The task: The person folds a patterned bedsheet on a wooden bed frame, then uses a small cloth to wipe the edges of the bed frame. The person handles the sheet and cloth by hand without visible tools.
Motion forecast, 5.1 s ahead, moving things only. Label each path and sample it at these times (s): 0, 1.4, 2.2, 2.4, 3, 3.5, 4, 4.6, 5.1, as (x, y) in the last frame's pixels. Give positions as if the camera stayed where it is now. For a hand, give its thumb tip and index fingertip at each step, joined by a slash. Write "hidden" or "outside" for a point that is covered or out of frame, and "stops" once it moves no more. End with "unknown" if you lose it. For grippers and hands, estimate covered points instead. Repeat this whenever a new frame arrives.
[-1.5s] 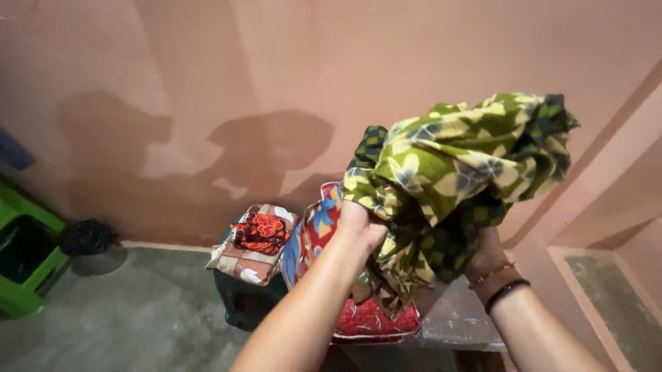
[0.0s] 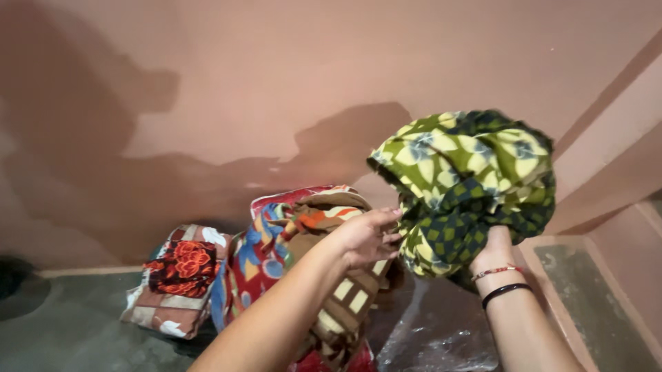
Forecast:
green floral and checkered cloth: (471, 191) (451, 302) hidden hidden hidden hidden hidden hidden hidden
left hand: (400, 213)/(409, 210) (352, 182)/(365, 180) (180, 312)/(183, 290) outside/(92, 368) outside outside unknown
right hand: (490, 198)/(468, 187) (403, 185)/(400, 188) (253, 241)/(249, 248) (188, 275)/(187, 282) outside outside outside unknown

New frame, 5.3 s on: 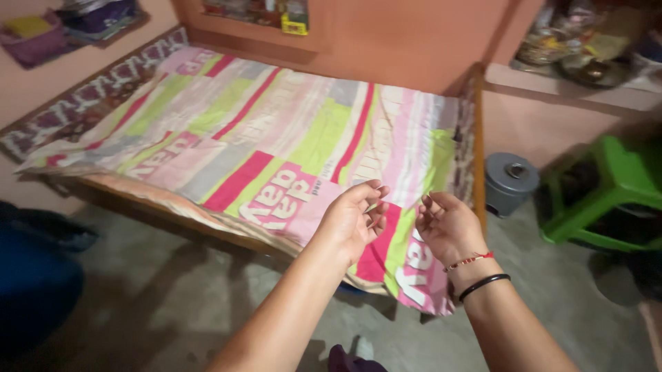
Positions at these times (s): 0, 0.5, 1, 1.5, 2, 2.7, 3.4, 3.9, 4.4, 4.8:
pink and green striped layered bedsheet: (271, 150) (271, 150) (271, 150) (271, 150) (271, 150) (271, 150) (271, 150) (271, 150) (271, 150) (275, 194)
left hand: (375, 194)/(377, 186) (303, 156)/(305, 154) (229, 162)/(235, 158) (122, 168)/(130, 163) (99, 165)/(107, 160) (115, 157)/(124, 157) (112, 162)/(127, 166) (146, 190)/(167, 197) (175, 207)/(196, 217) (197, 209)/(210, 220)
right hand: (437, 195)/(432, 197) (358, 148)/(357, 151) (287, 150)/(287, 153) (215, 150)/(213, 153) (192, 147)/(191, 151) (189, 134)/(190, 138) (217, 178)/(217, 182) (251, 236)/(252, 240) (249, 255)/(263, 256) (273, 243)/(274, 254)

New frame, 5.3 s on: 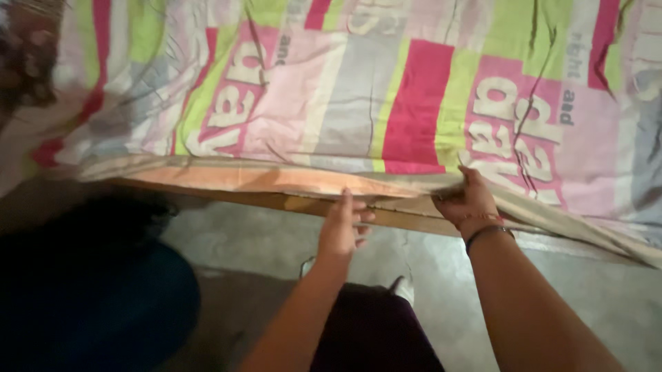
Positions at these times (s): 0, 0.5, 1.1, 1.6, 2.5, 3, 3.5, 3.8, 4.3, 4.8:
pink and green striped layered bedsheet: (378, 72) (366, 43) outside outside outside outside outside outside outside outside
left hand: (346, 191)/(363, 204) (394, 207)/(378, 195) (395, 217)/(380, 168) (424, 174)/(422, 69) (440, 27)/outside outside outside (420, 1)/outside (407, 18)/(410, 17) (398, 56)/(399, 52)
right hand: (464, 167)/(456, 172) (463, 140)/(449, 143) (486, 102)/(467, 107) (551, 56)/(512, 69) (522, 4)/(486, 15) (467, 15)/(431, 48) (465, 72)/(483, 79) (507, 60)/(558, 26) (500, 101)/(508, 67) (505, 109)/(502, 74)

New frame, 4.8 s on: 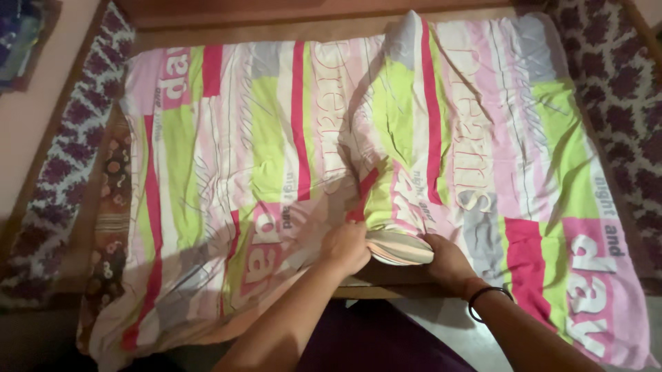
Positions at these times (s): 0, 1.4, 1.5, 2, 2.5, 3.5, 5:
pink and green striped layered bedsheet: (352, 176) (357, 209) (354, 212) (353, 222) (361, 218) (389, 179) (390, 219)
left hand: (360, 242)/(360, 236) (360, 304)/(365, 291) (359, 308)/(364, 296) (358, 317)/(363, 307) (370, 312)/(371, 301) (385, 286)/(377, 263) (379, 308)/(368, 292)
right hand: (424, 261)/(418, 239) (448, 311)/(425, 288) (447, 312)/(423, 287) (445, 308)/(424, 294) (455, 299)/(443, 291) (457, 273)/(445, 258) (493, 287)/(493, 281)

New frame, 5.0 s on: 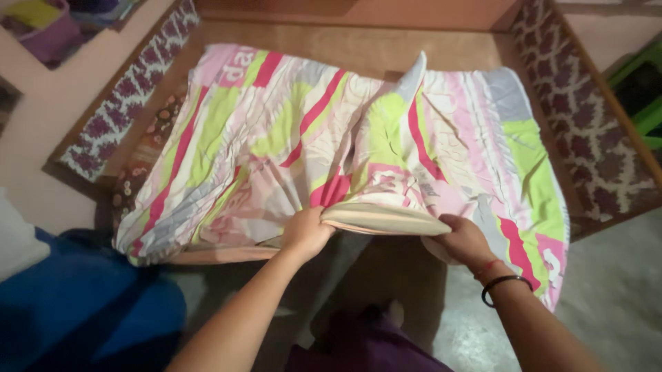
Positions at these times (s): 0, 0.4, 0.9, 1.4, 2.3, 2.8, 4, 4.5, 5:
pink and green striped layered bedsheet: (357, 160) (352, 179) (433, 273) outside hidden hidden hidden hidden hidden
left hand: (334, 223)/(329, 214) (335, 210)/(332, 198) (442, 193)/(439, 163) unknown
right hand: (429, 230)/(433, 230) (477, 214)/(466, 208) outside unknown

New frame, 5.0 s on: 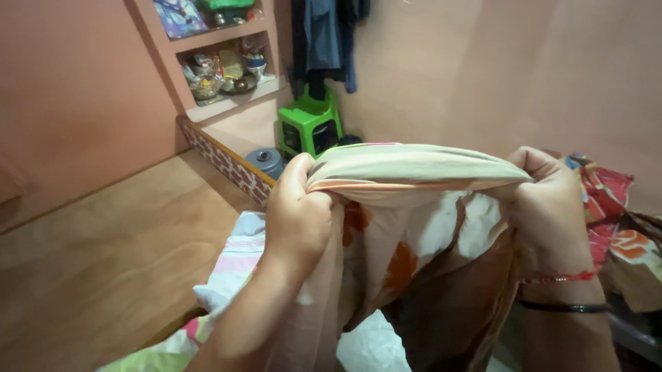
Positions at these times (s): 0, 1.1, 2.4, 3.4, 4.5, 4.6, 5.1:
pink and green striped layered bedsheet: (398, 269) (414, 279) (368, 269) (340, 218) (360, 292) (356, 294) (342, 315)
left hand: (319, 190)/(325, 182) (352, 225)/(344, 227) (318, 209)/(311, 205) (292, 156)/(285, 157) (369, 256)/(363, 235) (370, 259)/(367, 225) (362, 270)/(359, 251)
right hand: (481, 174)/(503, 179) (483, 198)/(492, 197) (444, 189)/(448, 186) (410, 144)/(416, 142) (383, 258)/(377, 238) (380, 263)/(377, 240) (370, 271)/(372, 257)

